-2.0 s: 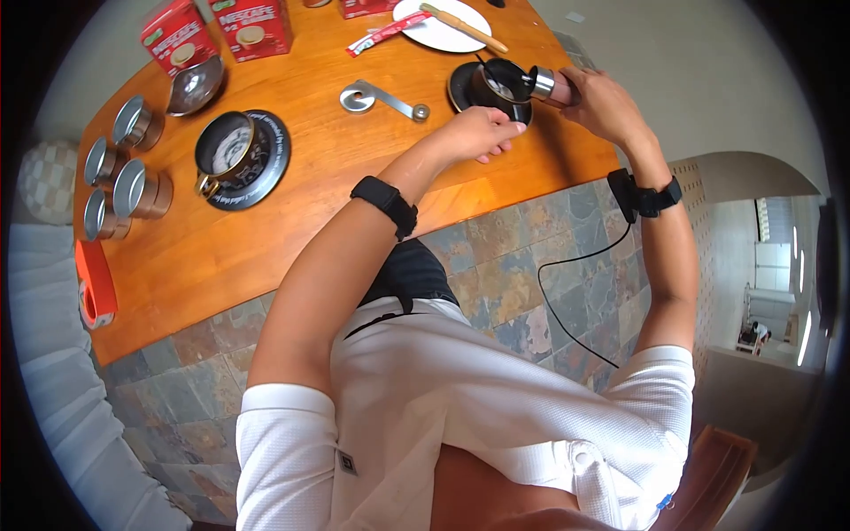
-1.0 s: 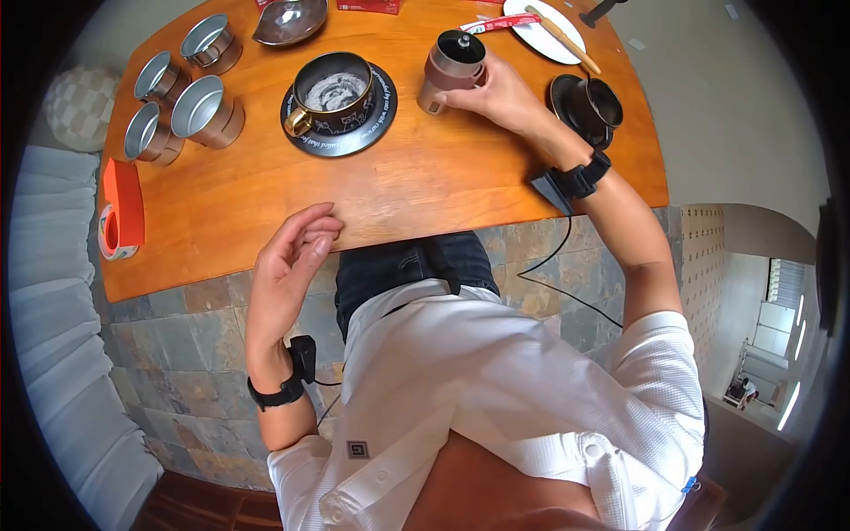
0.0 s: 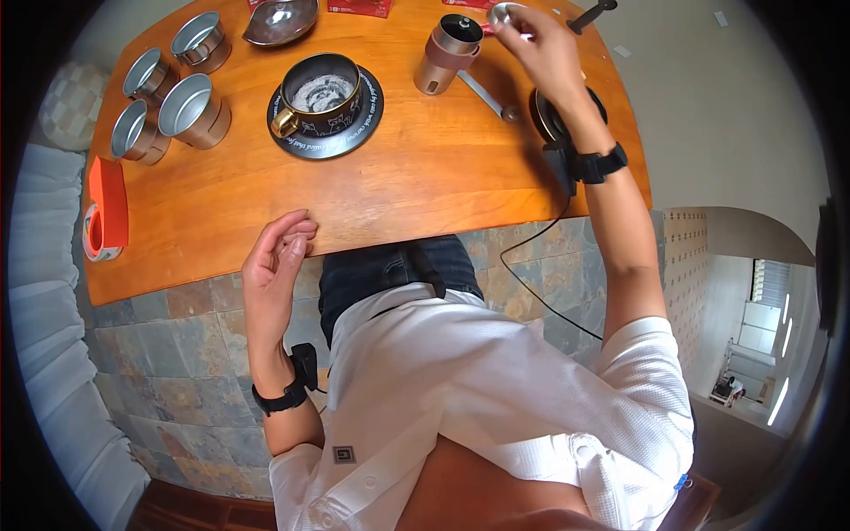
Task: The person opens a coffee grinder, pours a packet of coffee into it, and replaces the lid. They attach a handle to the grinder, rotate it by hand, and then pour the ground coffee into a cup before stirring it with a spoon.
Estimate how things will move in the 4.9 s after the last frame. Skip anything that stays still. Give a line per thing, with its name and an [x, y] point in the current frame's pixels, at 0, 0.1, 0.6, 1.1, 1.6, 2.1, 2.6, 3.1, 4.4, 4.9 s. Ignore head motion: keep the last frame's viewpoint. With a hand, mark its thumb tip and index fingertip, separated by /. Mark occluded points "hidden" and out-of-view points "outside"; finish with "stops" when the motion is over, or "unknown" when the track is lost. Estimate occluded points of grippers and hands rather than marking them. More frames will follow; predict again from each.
round silver grinder lid: [503, 16] [484, 9] [465, 22] stops
dark-handled metal spoon: [585, 93] [585, 93] [585, 93] [585, 93] [597, 102] [609, 109] [606, 98] [603, 105] [610, 104] [605, 98]
right hand: [493, 27]/[495, 13] [486, 12]/outside [468, 32]/[471, 3] [625, 48]/[619, 42] [584, 79]/[581, 81] [620, 90]/[612, 97] [615, 82]/[605, 83] [608, 91]/[598, 90] stops

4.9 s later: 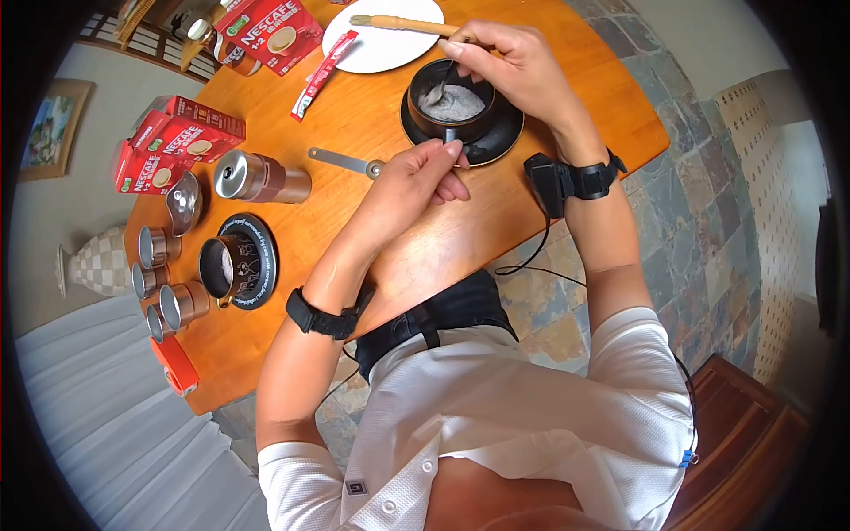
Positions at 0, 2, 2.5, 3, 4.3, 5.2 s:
dark-handled metal spoon: [445, 76] [485, 68] [472, 72] [448, 84] [450, 94] [443, 105]
right hand: [452, 48]/[451, 57] [474, 27]/[481, 43] [459, 41]/[466, 56] [449, 53]/[449, 62] [434, 61]/[459, 74] [449, 72]/[460, 82]

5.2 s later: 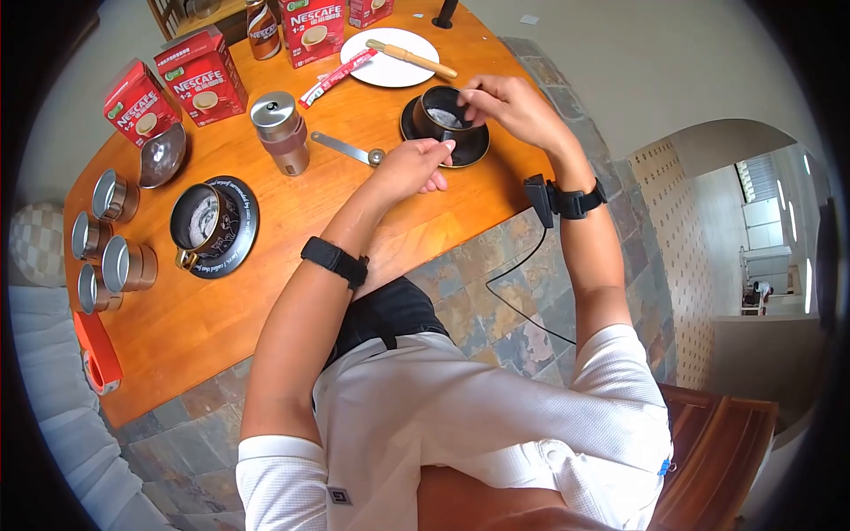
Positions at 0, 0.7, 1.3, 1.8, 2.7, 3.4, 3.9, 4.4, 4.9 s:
dark-handled metal spoon: [466, 106] [470, 100] [447, 104] [451, 100] [459, 109] [445, 92] [450, 92] [461, 95] [467, 98]
right hand: [467, 90]/[466, 100] [472, 84]/[473, 93] [449, 87]/[451, 94] [458, 81]/[459, 87] [461, 84]/[460, 93] [446, 75]/[447, 83] [455, 75]/[453, 83] [466, 76]/[464, 83] [473, 79]/[469, 84]

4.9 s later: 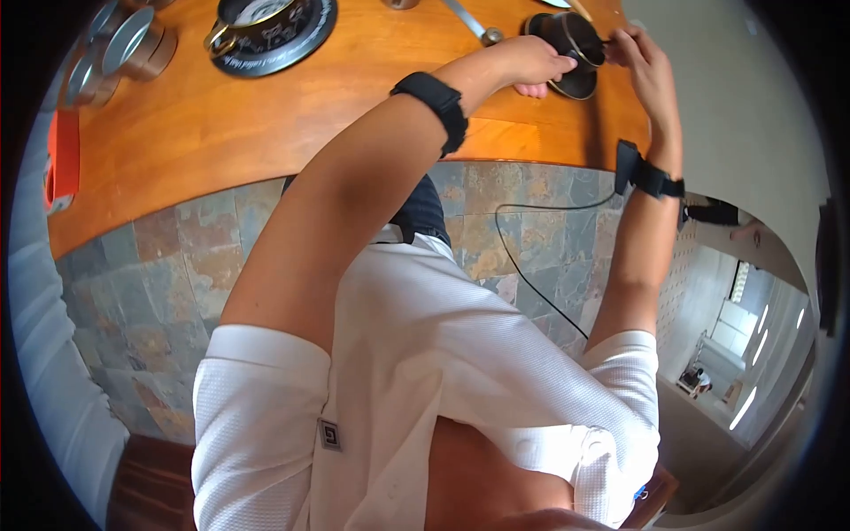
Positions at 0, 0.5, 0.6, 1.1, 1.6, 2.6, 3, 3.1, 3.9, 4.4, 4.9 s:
dark-handled metal spoon: [603, 44] [603, 48] hidden hidden hidden hidden hidden [593, 28] stops
right hand: [620, 33]/[610, 35] [617, 36]/[606, 37] [611, 28]/[598, 31] [612, 21]/[598, 26] [604, 17]/[593, 21] [603, 12]/[594, 16] [604, 13]/[594, 17] [612, 16]/[605, 20] [612, 23]/[602, 28] [609, 18]/[601, 24] [615, 21]/[605, 26]

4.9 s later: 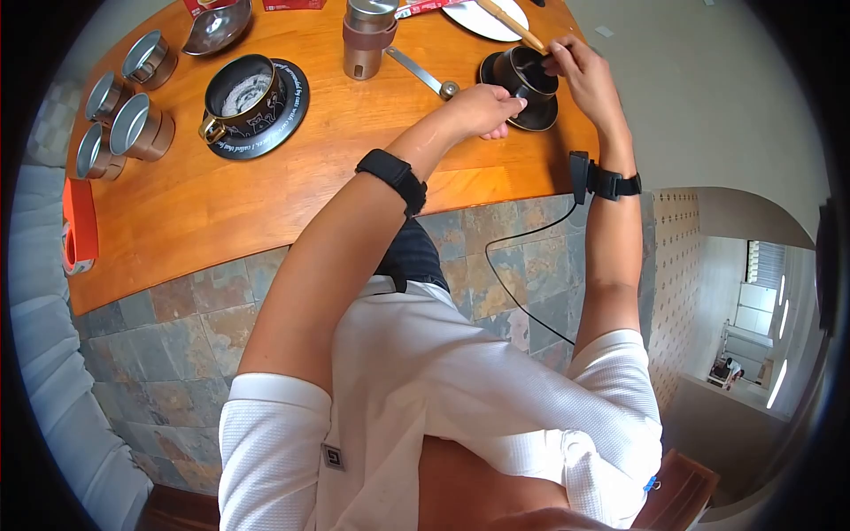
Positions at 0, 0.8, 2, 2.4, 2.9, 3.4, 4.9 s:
dark-handled metal spoon: [539, 62] [534, 71] [543, 73] [543, 66] hidden hidden [562, 78]
right hand: [556, 46]/[549, 53] [549, 53]/[544, 60] [570, 49]/[568, 59] [563, 45]/[564, 55] [558, 44]/[560, 57] [556, 42]/[557, 53] [570, 55]/[574, 65]

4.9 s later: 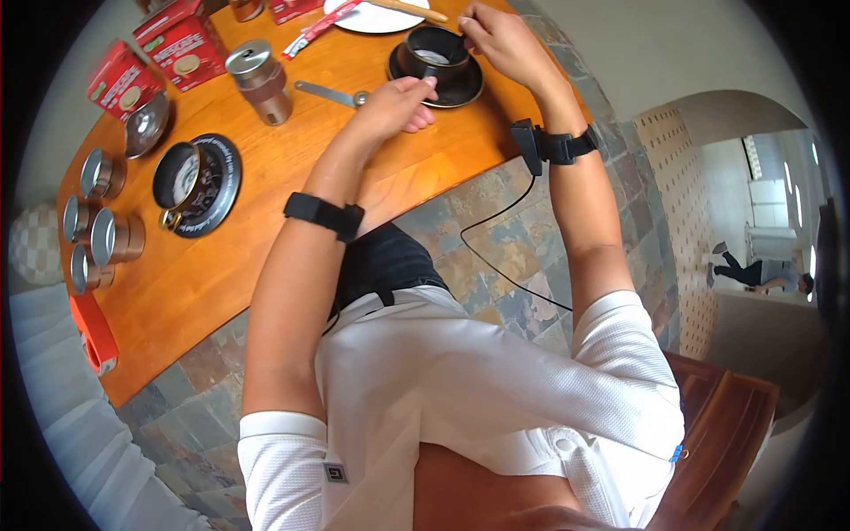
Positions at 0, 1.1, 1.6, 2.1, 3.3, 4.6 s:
dark-handled metal spoon: [461, 42] [434, 50] [446, 37] [483, 15] [455, 48] [163, 186]
left hand: [435, 78]/[434, 101] [449, 99]/[424, 96] [183, 141]/[206, 109] [155, 217]/[160, 214] [425, 104]/[406, 81] [157, 231]/[163, 221]
right hand: [458, 16]/[469, 24] [441, 19]/[446, 26] [450, 18]/[454, 26] [524, 7]/[508, 8] [474, 29]/[469, 36] [153, 163]/[163, 158]

